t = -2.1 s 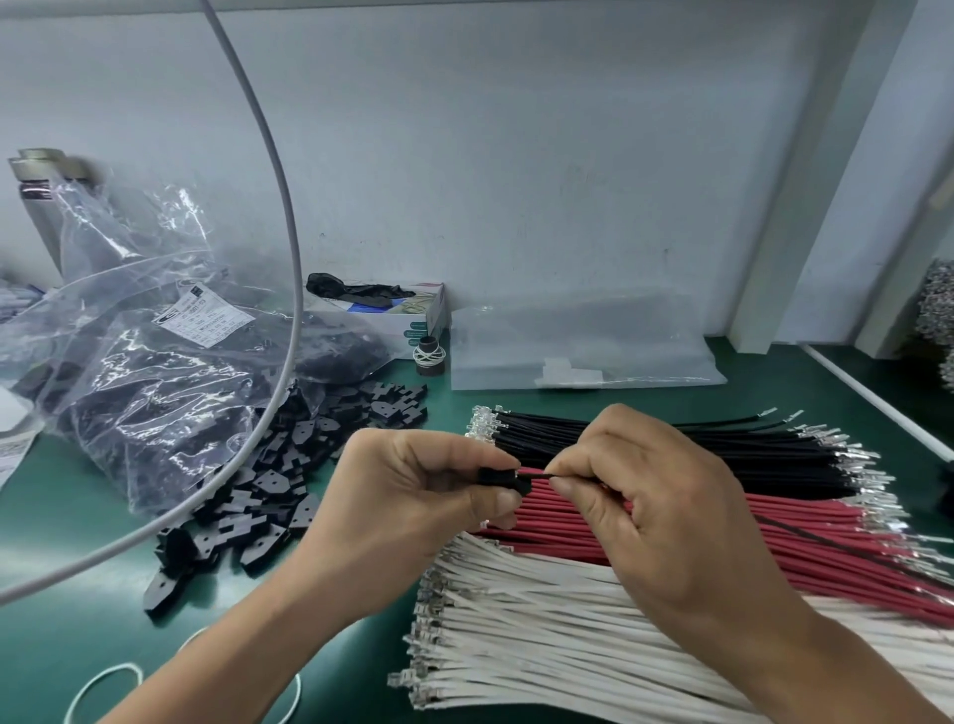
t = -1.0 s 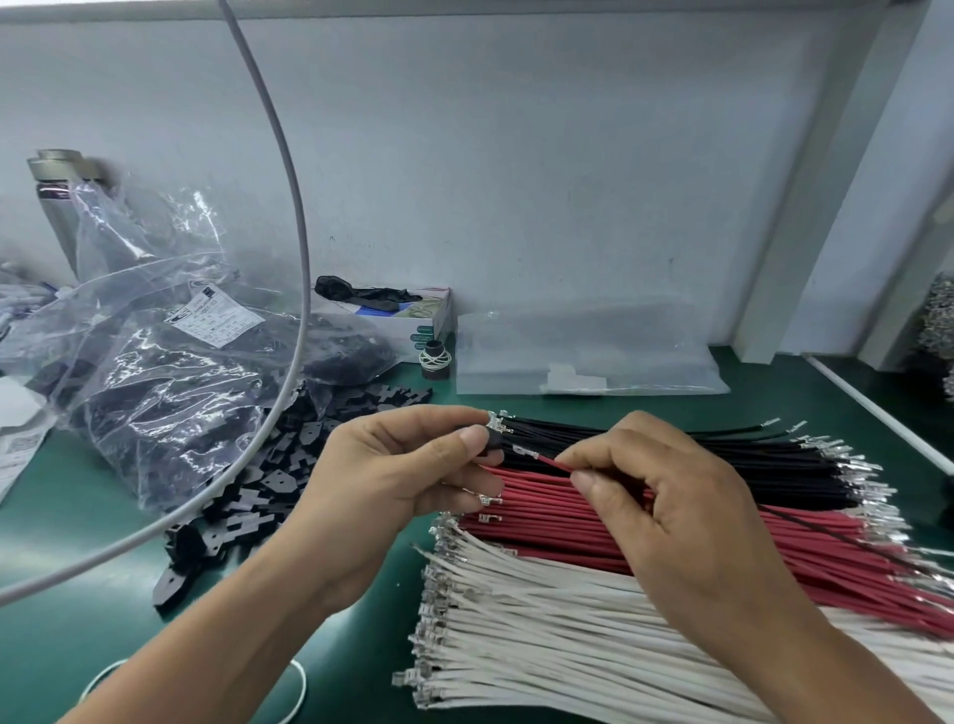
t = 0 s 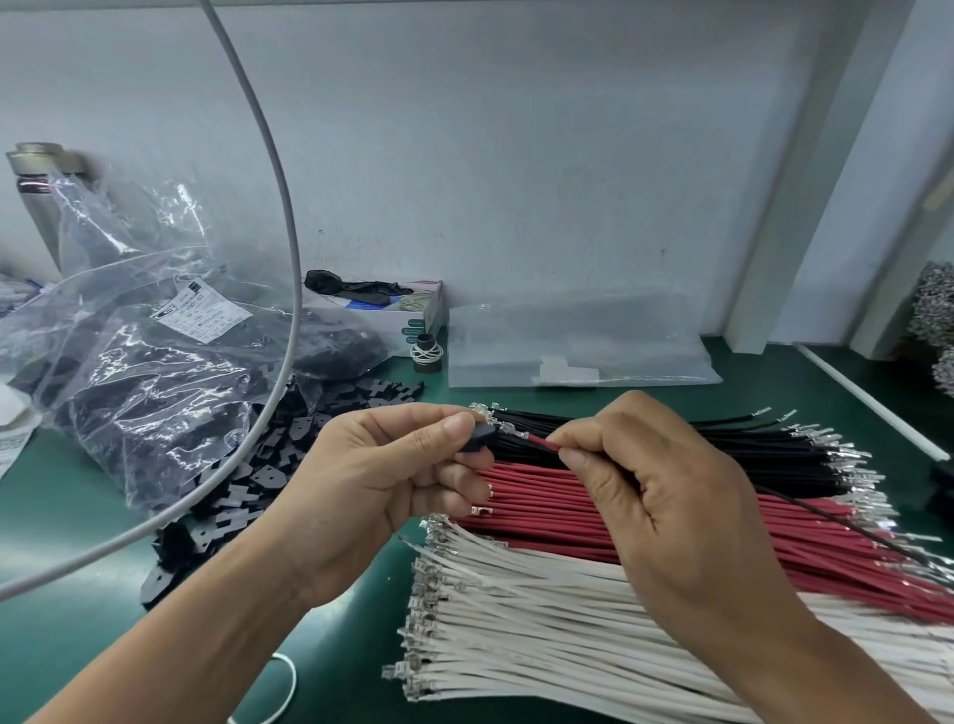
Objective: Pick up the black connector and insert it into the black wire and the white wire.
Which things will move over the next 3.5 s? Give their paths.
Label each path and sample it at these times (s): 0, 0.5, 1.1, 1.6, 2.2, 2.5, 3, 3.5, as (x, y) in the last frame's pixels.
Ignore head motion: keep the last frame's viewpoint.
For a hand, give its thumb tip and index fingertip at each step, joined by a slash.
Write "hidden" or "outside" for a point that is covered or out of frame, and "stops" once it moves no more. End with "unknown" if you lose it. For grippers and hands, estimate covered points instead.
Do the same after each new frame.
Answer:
black plastic connector: (479, 436) (482, 450) (492, 454) (479, 446) (479, 445) (480, 441) (483, 444) (493, 461)
black wire: (775, 496) (517, 452) hidden hidden hidden hidden hidden (603, 492)
red wire: (544, 443) (532, 462) (531, 470) (527, 466) (530, 464) (532, 470) (529, 466) (525, 480)
left hand: (474, 428)/(487, 428) (470, 447)/(485, 444) (502, 480)/(507, 451) (495, 466)/(499, 453) (484, 475)/(486, 442) (489, 470)/(488, 441) (489, 476)/(491, 446) (503, 492)/(506, 466)
right hand: (569, 445)/(546, 447) (589, 477)/(560, 459) (548, 467)/(545, 478) (549, 473)/(561, 484) (555, 484)/(553, 493) (560, 444)/(550, 470) (560, 456)/(551, 457) (539, 474)/(537, 479)

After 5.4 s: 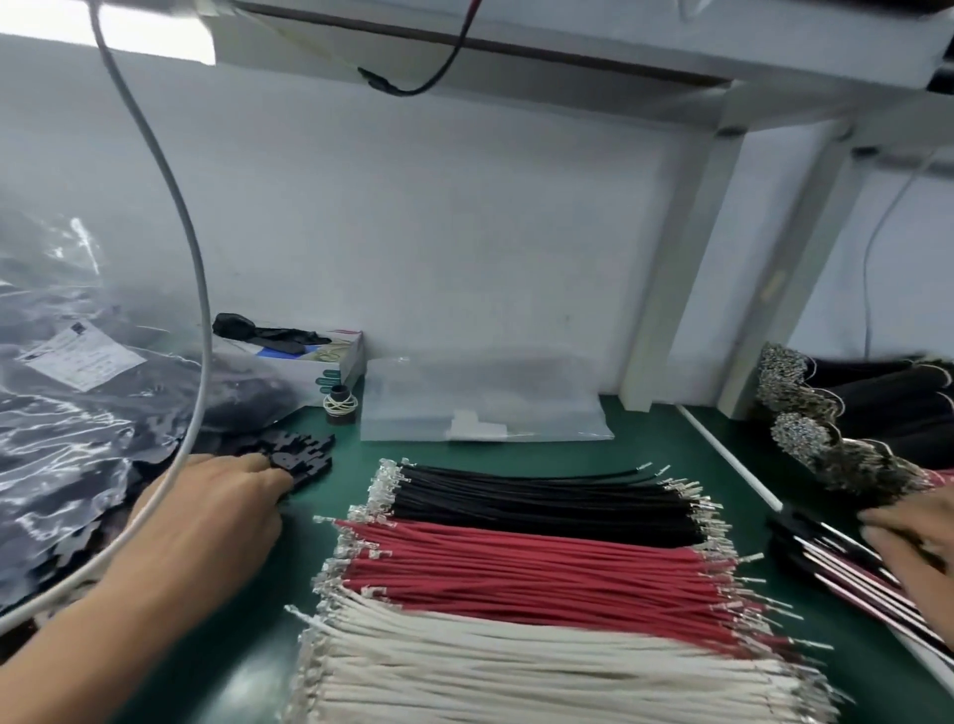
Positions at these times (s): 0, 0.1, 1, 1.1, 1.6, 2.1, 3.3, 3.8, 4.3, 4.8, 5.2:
black plastic connector: hidden hidden (313, 509) (316, 498) (328, 480) (376, 515) (388, 533) (394, 531) (351, 492) (380, 500) (379, 505)
black wire: hidden hidden hidden (489, 475) (473, 420) (452, 512) (435, 531) (430, 526) (561, 517) (587, 509) (588, 504)
red wire: hidden hidden hidden hidden hidden hidden hidden hidden (423, 567) (431, 514) (433, 512)
left hand: (248, 531)/(257, 525) (266, 508)/(280, 492) (303, 500)/(328, 495) (308, 503)/(331, 478) (334, 492)/(344, 452) (390, 531)/(391, 500) (407, 546)/(409, 511) (406, 547)/(411, 512) (367, 504)/(367, 468) (364, 501)/(381, 488) (374, 497)/(387, 499)

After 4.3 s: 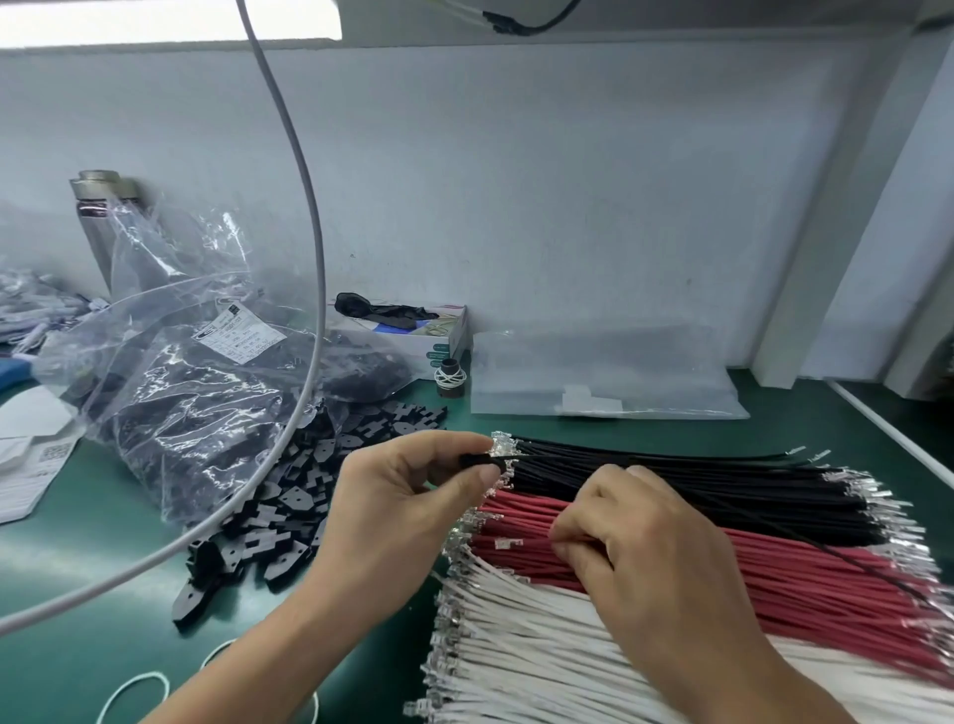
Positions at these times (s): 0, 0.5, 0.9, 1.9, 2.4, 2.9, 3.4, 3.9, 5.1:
black plastic connector: (480, 463) (510, 472) (509, 477) (504, 484) (499, 489) (516, 484) (513, 493) (491, 460) (483, 465)
black wire: (715, 503) (753, 496) (752, 491) (548, 480) hidden hidden hidden (569, 458) hidden
red wire: (549, 542) (563, 490) (566, 488) (560, 499) (802, 521) (554, 500) (553, 505) (580, 468) (566, 474)
left hand: (496, 475)/(494, 439) (497, 472)/(508, 460) (507, 469)/(514, 471) (509, 468)/(521, 480) (505, 483)/(513, 489) (527, 506)/(527, 463) (522, 517)/(529, 490) (506, 477)/(508, 465) (489, 478)/(492, 455)
right hand: (548, 559)/(552, 556) (585, 494)/(568, 493) (587, 486)/(574, 487) (582, 498)/(568, 498) (603, 498)/(581, 493) (566, 497)/(557, 505) (574, 500)/(572, 513) (575, 511)/(579, 511) (594, 490)/(594, 507)

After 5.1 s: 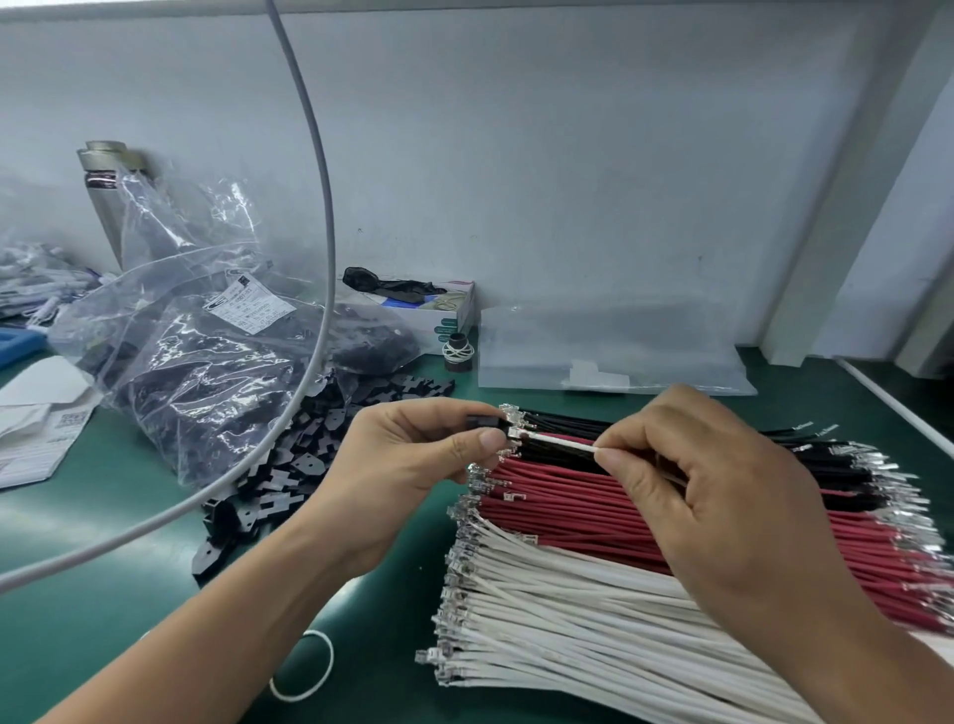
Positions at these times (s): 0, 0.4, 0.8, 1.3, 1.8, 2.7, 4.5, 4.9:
black plastic connector: (492, 430) (498, 433) (495, 432) (498, 439) (498, 441) (501, 450) hidden outside
red wire: (574, 439) hidden hidden hidden hidden hidden hidden outside
white wire: (574, 445) (578, 440) (577, 446) (573, 452) (571, 456) (555, 467) hidden outside
left hand: (499, 441)/(501, 421) (503, 450)/(508, 426) (503, 448)/(508, 425) (506, 454)/(513, 441) (504, 462)/(516, 435) (510, 478)/(515, 454) (382, 451)/(375, 446) unknown
right hand: (603, 452)/(602, 469) (613, 447)/(610, 460) (618, 448)/(614, 455) (621, 448)/(620, 463) (603, 456)/(599, 463) (573, 476)/(574, 485) unknown

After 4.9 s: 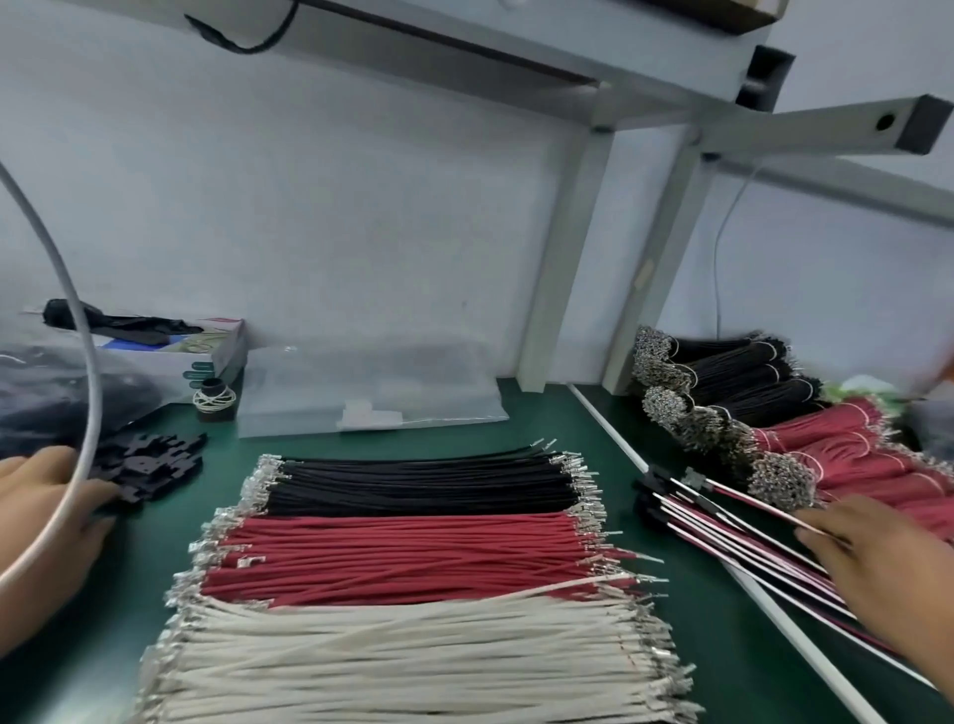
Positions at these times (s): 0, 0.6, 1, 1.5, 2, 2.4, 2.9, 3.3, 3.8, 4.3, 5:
black plastic connector: hidden hidden (140, 520) (150, 496) (161, 468) (245, 519) (240, 527) (256, 544) (259, 542) (262, 546) (203, 494)
black wire: hidden hidden hidden hidden (359, 398) (332, 515) (316, 522) (321, 540) (305, 537) (300, 543) (363, 466)
right hand: (804, 534)/(790, 526) (599, 446)/(583, 432) (337, 478)/(331, 475) (336, 476)/(324, 457) (376, 392)/(362, 398) (361, 508)/(358, 508) (347, 519)/(340, 515) (350, 528)/(344, 543) (323, 531)/(322, 544) (307, 538)/(313, 551) (305, 567)/(302, 570)

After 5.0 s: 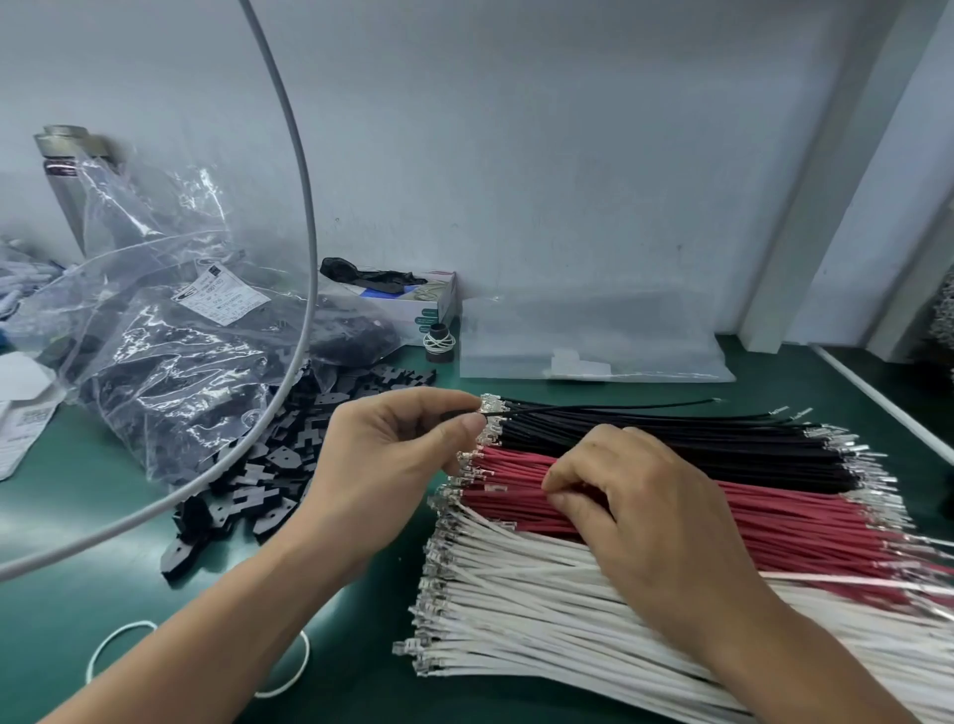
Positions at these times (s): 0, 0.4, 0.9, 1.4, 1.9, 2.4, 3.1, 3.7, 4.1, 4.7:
black plastic connector: (465, 417) (477, 409) (477, 413) (490, 429) (509, 459) (501, 439) (505, 445) (475, 446) (482, 445) (494, 457)
black wire: (611, 408) (735, 401) (629, 408) hidden hidden hidden hidden hidden (815, 485) (776, 466)
red wire: hidden (549, 438) (569, 433) (562, 440) (565, 472) (553, 463) (583, 464) hidden hidden hidden
white wire: hidden hidden hidden hidden hidden hidden hidden (817, 535) (812, 519) (766, 519)
left hand: (480, 425)/(480, 405) (472, 420)/(486, 407) (485, 424)/(489, 407) (485, 430)/(506, 420) (505, 455)/(513, 445) (523, 470)/(530, 439) (524, 469)/(527, 449) (486, 485)/(480, 448) (519, 488)/(496, 453) (530, 480)/(508, 465)
right hand: (546, 499)/(546, 501) (581, 446)/(572, 450) (599, 441)/(593, 436) (591, 446)/(587, 464) (583, 472)/(598, 498) (579, 454)/(579, 480) (573, 468)/(578, 466) (580, 453)/(562, 438) (585, 453)/(585, 479) (554, 467)/(563, 486)

